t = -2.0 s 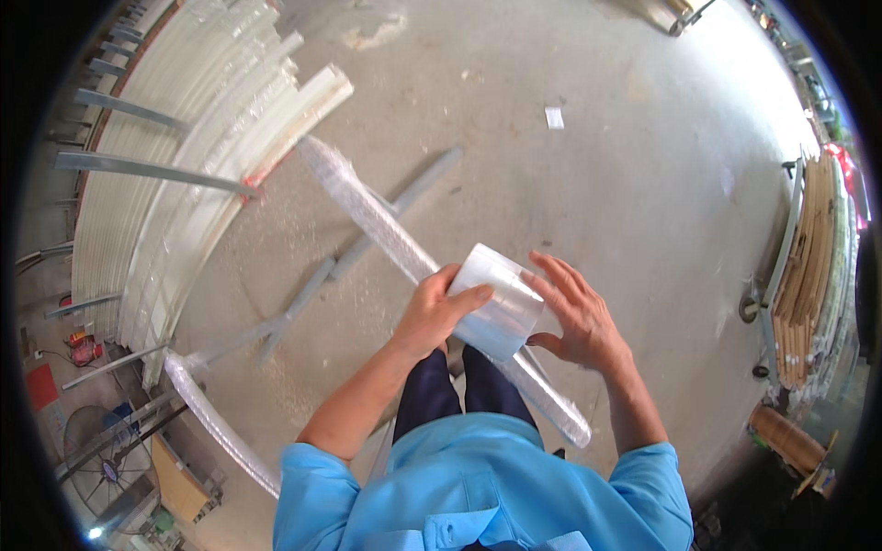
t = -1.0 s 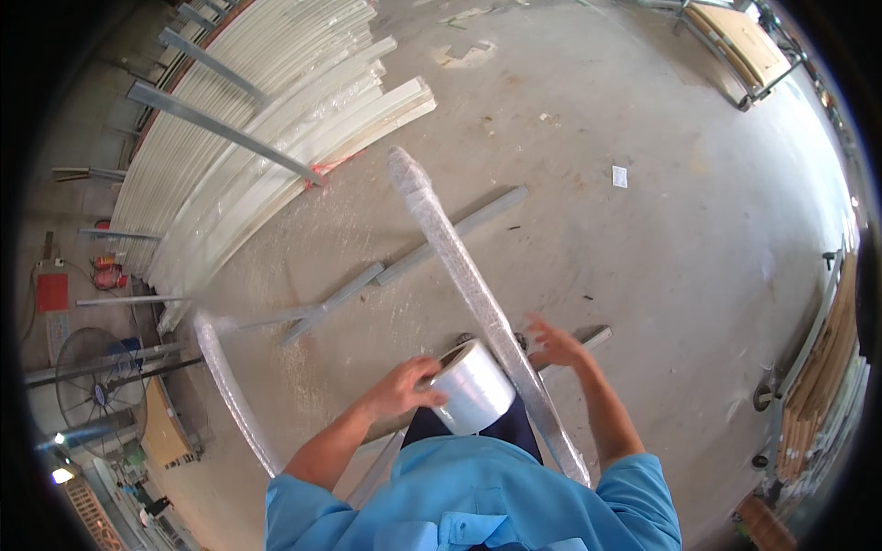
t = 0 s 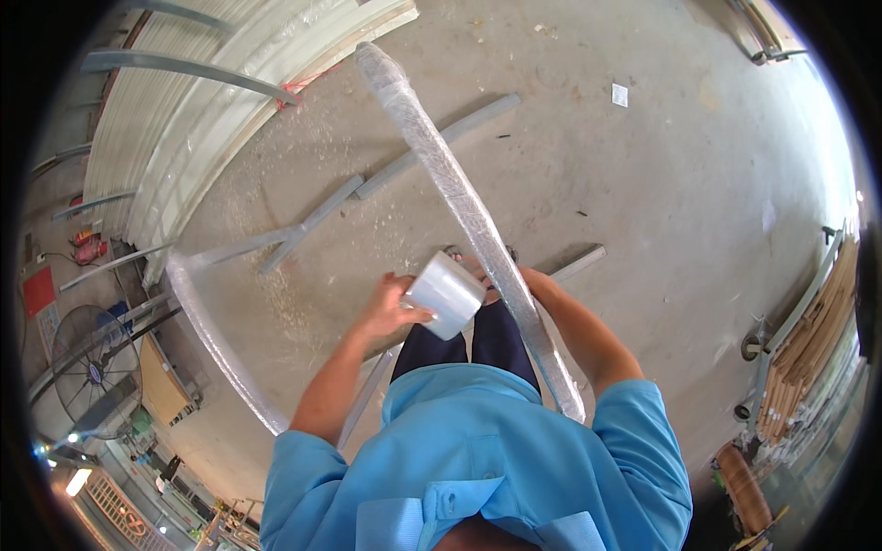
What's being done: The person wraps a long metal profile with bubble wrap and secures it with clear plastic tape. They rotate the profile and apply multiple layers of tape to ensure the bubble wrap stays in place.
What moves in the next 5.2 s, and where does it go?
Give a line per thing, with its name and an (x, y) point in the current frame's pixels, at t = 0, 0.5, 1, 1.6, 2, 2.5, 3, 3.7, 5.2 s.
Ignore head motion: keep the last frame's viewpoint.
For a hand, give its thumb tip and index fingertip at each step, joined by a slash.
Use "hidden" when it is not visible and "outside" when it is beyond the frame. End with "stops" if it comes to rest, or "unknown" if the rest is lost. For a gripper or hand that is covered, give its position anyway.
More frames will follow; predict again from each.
roll of clear plastic wrap tape: (445, 295) (525, 186) (452, 263) (521, 182) (448, 242) (460, 173) (497, 204) (473, 170) (513, 151)
left hand: (428, 317)/(424, 286) (527, 145)/(523, 146) (429, 287)/(432, 259) (517, 138)/(518, 154) (430, 258)/(432, 226) (447, 128)/(467, 159) (421, 209)/(420, 189) (461, 114)/(485, 143) (417, 112)/(430, 125)
right hand: (490, 292)/(477, 249) (561, 206)/(545, 155) (480, 259)/(471, 246) (548, 206)/(540, 145) (479, 241)/(473, 217) (532, 233)/(519, 148) (514, 216)/(509, 177) (528, 217)/(498, 140) (530, 170)/(530, 122)

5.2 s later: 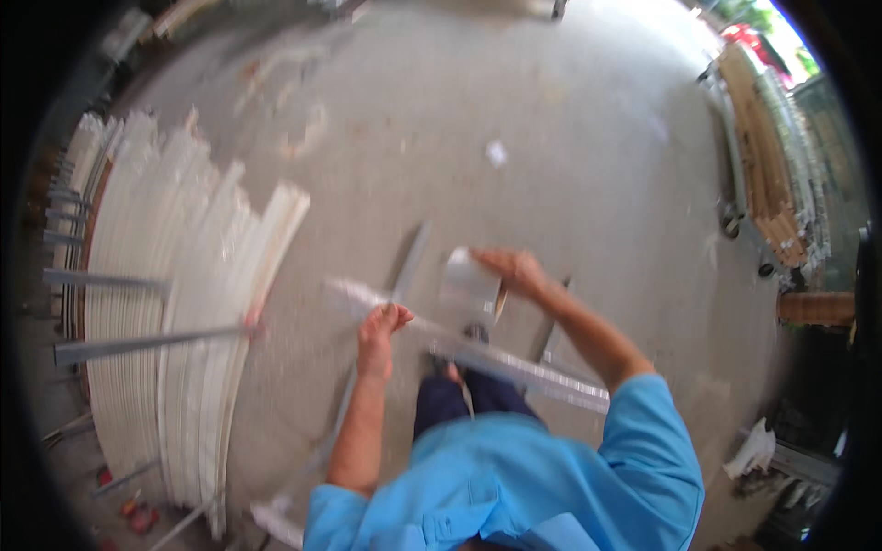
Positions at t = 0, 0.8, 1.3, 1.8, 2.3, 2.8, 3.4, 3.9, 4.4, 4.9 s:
roll of clear plastic wrap tape: (471, 287) (419, 368) (470, 283) (459, 317) (445, 338) (431, 375) (423, 274) (426, 369) (383, 281) (430, 337)
left hand: (395, 313)/(407, 313) (384, 352)/(403, 351) (411, 307)/(396, 283) (372, 327)/(374, 300) (379, 319)/(371, 295) (423, 409)/(411, 378) (411, 247)/(416, 252) (419, 390)/(408, 372) (366, 268)/(382, 269) (391, 360)/(383, 347)
right hand: (491, 289)/(469, 259) (489, 332)/(457, 271) (499, 280)/(471, 251) (484, 314)/(459, 289) (465, 326)/(447, 311) (452, 360)/(433, 343) (456, 261)/(414, 244) (446, 355)/(431, 336) (449, 291)/(382, 258) (448, 316)/(424, 295)

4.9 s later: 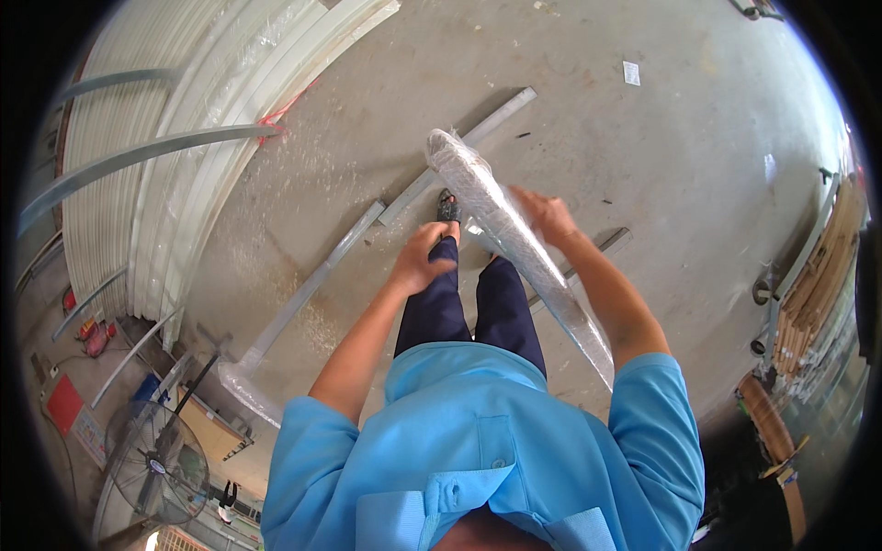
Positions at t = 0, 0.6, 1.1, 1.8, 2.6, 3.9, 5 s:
roll of clear plastic wrap tape: (496, 231) (503, 202) (522, 183) (488, 167) (463, 234) (489, 221) (528, 93)
left hand: (455, 252)/(449, 228) (475, 123)/(499, 151) (449, 232)/(438, 215) (469, 73)/(499, 116) (449, 262)/(442, 229) (481, 254)/(479, 228) (422, 53)/(434, 57)
right hand: (526, 219)/(514, 183) (581, 231)/(552, 163) (539, 198)/(529, 157) (547, 185)/(497, 112) (486, 225)/(471, 206) (509, 214)/(491, 191) (552, 84)/(502, 65)

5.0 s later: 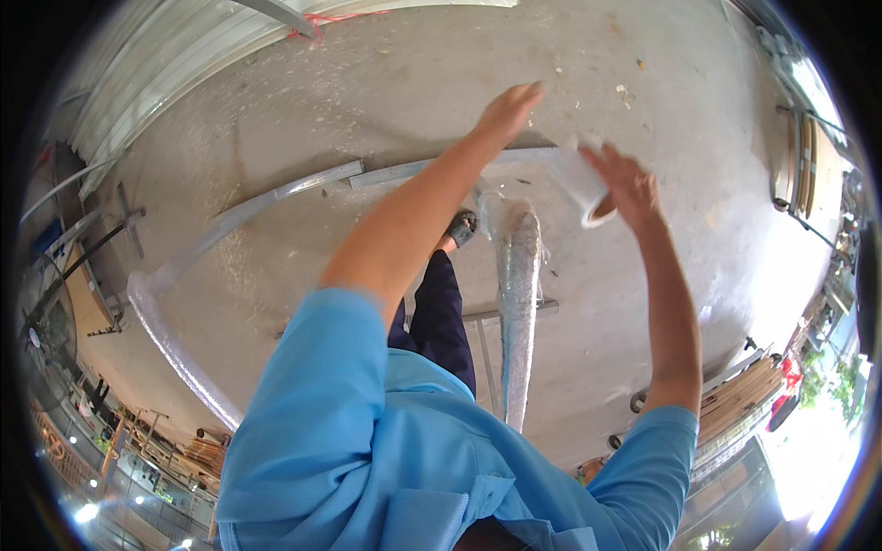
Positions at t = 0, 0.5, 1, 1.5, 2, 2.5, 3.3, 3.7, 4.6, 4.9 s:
roll of clear plastic wrap tape: (584, 185) (458, 280) (454, 100) (583, 170) (531, 277) (491, 275) (589, 343) (617, 253) hidden hidden
left hand: (535, 88)/(535, 94) (436, 297)/(448, 282) (394, 71)/(420, 70) (594, 117)/(592, 135) (505, 173)/(507, 221) (478, 160)/(483, 203) (511, 176)/(520, 191) (522, 212)/(524, 210) unknown
right hand: (607, 191)/(585, 149) (478, 276)/(474, 245) (552, 212)/(567, 174) (599, 181)/(570, 159) (511, 250)/(505, 239) (470, 246)/(472, 240) (591, 363)/(597, 351) (628, 283)/(634, 264) unknown

